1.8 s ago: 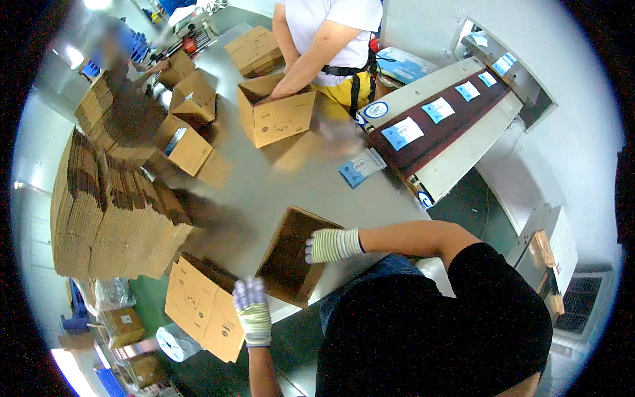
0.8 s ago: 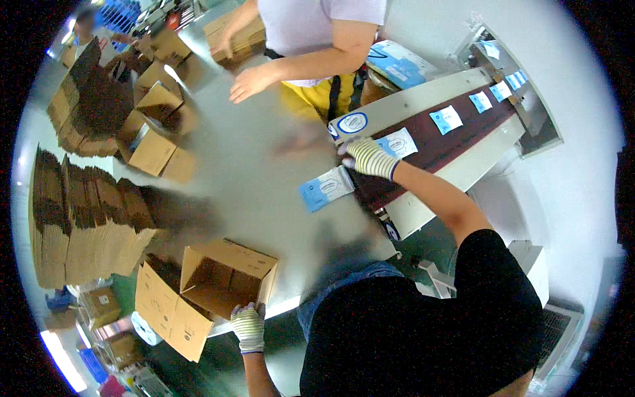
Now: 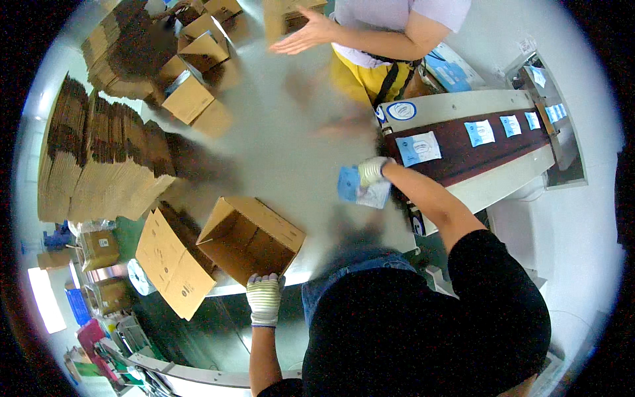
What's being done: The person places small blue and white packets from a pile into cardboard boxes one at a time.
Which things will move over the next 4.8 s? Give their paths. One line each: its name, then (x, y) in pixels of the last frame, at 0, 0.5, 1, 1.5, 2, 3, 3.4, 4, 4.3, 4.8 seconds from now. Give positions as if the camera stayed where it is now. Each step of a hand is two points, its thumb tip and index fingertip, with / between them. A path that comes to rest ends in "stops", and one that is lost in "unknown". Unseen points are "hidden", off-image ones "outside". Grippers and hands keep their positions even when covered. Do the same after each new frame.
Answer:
open cardboard box: (250, 241) (267, 233) (265, 228) (247, 233) (247, 229) (247, 225) (251, 222) (260, 220) (249, 214) (249, 218)
bunch of blue and white packets: (362, 187) (298, 233) (276, 243) (270, 248) (272, 246) (270, 238) (269, 237) hidden hidden hidden
bunch of blue and white packets: hidden (368, 171) (368, 171) (368, 171) (368, 171) (369, 181) (343, 223) (257, 227) (257, 221) (260, 227)
left hand: (282, 277)/(275, 280) (299, 278)/(297, 273) (302, 274)/(300, 270) (278, 274)/(277, 270) (279, 266)/(274, 268) (279, 268)/(274, 265) (282, 266)/(281, 264) (291, 270)/(290, 266) (285, 265)/(280, 262) (279, 255)/(272, 252)
right hand: (369, 192)/(366, 176) (312, 252)/(301, 231) (283, 247)/(277, 239) (305, 262)/(299, 245) (349, 205)/(348, 192) (368, 184)/(369, 177) (348, 243)/(350, 214) (265, 232)/(257, 220) (277, 262)/(265, 241) (349, 221)/(351, 199)

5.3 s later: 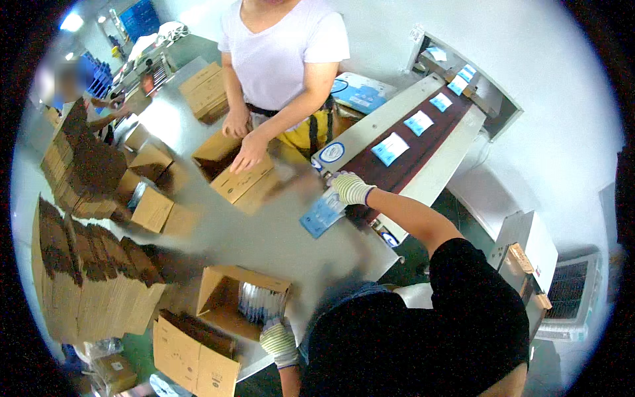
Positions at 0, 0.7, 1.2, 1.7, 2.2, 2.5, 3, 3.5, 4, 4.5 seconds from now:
open cardboard box: (243, 302) (244, 303) (243, 299) (228, 308) (230, 317) (239, 312) (155, 221) (172, 155) stops
printed cardboard box: (195, 361) (195, 361) (195, 361) (195, 361) (195, 361) (195, 361) (188, 360) (184, 354) (230, 315) (236, 317)
bunch of blue and white packets: (323, 213) (323, 213) (325, 252) (247, 305) (229, 312) (226, 307) hidden hidden hidden hidden
left hand: (284, 320)/(279, 325) (286, 323)/(281, 325) (283, 319)/(278, 323) (278, 330)/(272, 327) (268, 348)/(256, 342) (238, 375)/(221, 368) (231, 371)/(219, 362) (202, 362)/(196, 356) (207, 358)/(204, 352) (205, 351)/(205, 349)
right hand: (338, 199)/(331, 188) (326, 203)/(318, 198) (326, 256)/(324, 247) (262, 317)/(248, 290) (249, 333)/(237, 324) (268, 334)/(266, 330) (149, 239)/(149, 235) (242, 312)/(238, 302) (241, 261)/(242, 251) (244, 299)/(248, 281)

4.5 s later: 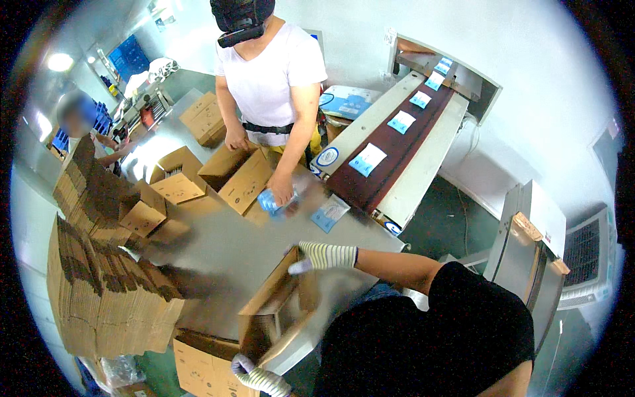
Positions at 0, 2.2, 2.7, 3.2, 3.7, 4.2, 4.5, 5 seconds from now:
printed cardboard box: (278, 308) (301, 285) (287, 283) (286, 283) (286, 282) (284, 279) (286, 281) (281, 280)
left hand: (242, 357)/(241, 355) (313, 332)/(306, 331) (342, 316)/(331, 319) (344, 314)/(333, 318) (343, 313)/(331, 315) (341, 311)/(330, 311) (341, 310)/(331, 312) (336, 307)/(326, 308)
right hand: (291, 276)/(290, 259) (346, 295)/(341, 276) (345, 301)/(345, 297) (346, 300)/(346, 295) (343, 298)/(343, 296) (346, 296)/(346, 293) (348, 295)/(343, 294) (350, 296)/(340, 287)

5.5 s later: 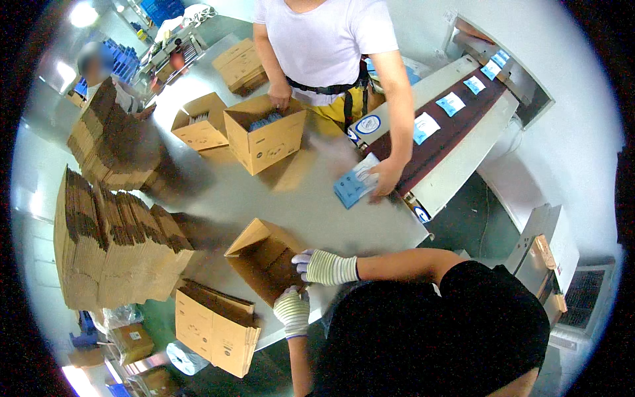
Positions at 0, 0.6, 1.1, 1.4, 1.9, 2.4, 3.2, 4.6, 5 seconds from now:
bunch of blue and white packets: hidden hidden (359, 186) (359, 186) (359, 186) (359, 186) (359, 186) (301, 284) (293, 283)
left hand: (303, 293)/(296, 292) (304, 292)/(297, 293) (304, 292)/(296, 290) (303, 291)/(295, 289) (304, 291)/(295, 289) (302, 292)/(297, 292) (304, 286)/(297, 288) (319, 301)/(316, 301) (305, 296)/(302, 296)

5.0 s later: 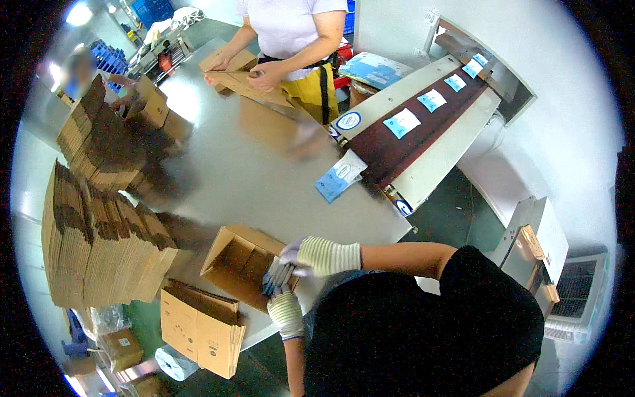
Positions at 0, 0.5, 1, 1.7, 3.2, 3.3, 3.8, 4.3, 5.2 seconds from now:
printed cardboard box: (246, 266) (249, 263) (249, 262) (249, 263) (254, 251) stops
bunch of blue and white packets: (337, 181) (337, 181) (337, 181) (338, 218) (267, 255) stops
right hand: (298, 276)/(283, 264) (333, 227)/(328, 217) (341, 161)/(337, 156) (340, 222)/(341, 215) (278, 278)/(262, 262) (289, 271)/(276, 256) (304, 273)/(292, 260) stops

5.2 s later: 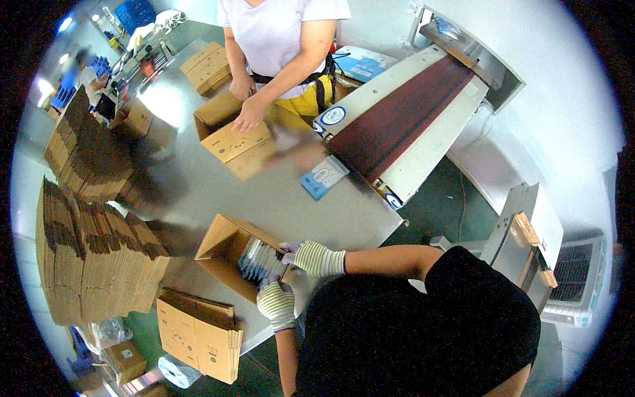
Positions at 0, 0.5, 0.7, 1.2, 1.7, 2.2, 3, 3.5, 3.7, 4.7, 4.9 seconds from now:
printed cardboard box: (243, 258) (245, 257) (245, 258) (245, 258) (237, 257) (229, 255) (242, 258) stops
bunch of blue and white packets: (324, 177) (323, 178) (320, 181) (333, 215) (278, 225) (238, 263) (306, 206) (329, 228) (332, 193) (344, 252) (335, 247)
right hand: (296, 272)/(286, 260) (320, 186)/(319, 176) (325, 188)/(321, 175) (337, 212)/(338, 198) (295, 215)/(295, 205) (265, 248)/(254, 224) (311, 197)/(314, 185) (326, 226)/(330, 222) (321, 189)/(323, 190) (338, 249)/(340, 247) (337, 244)/(337, 240)

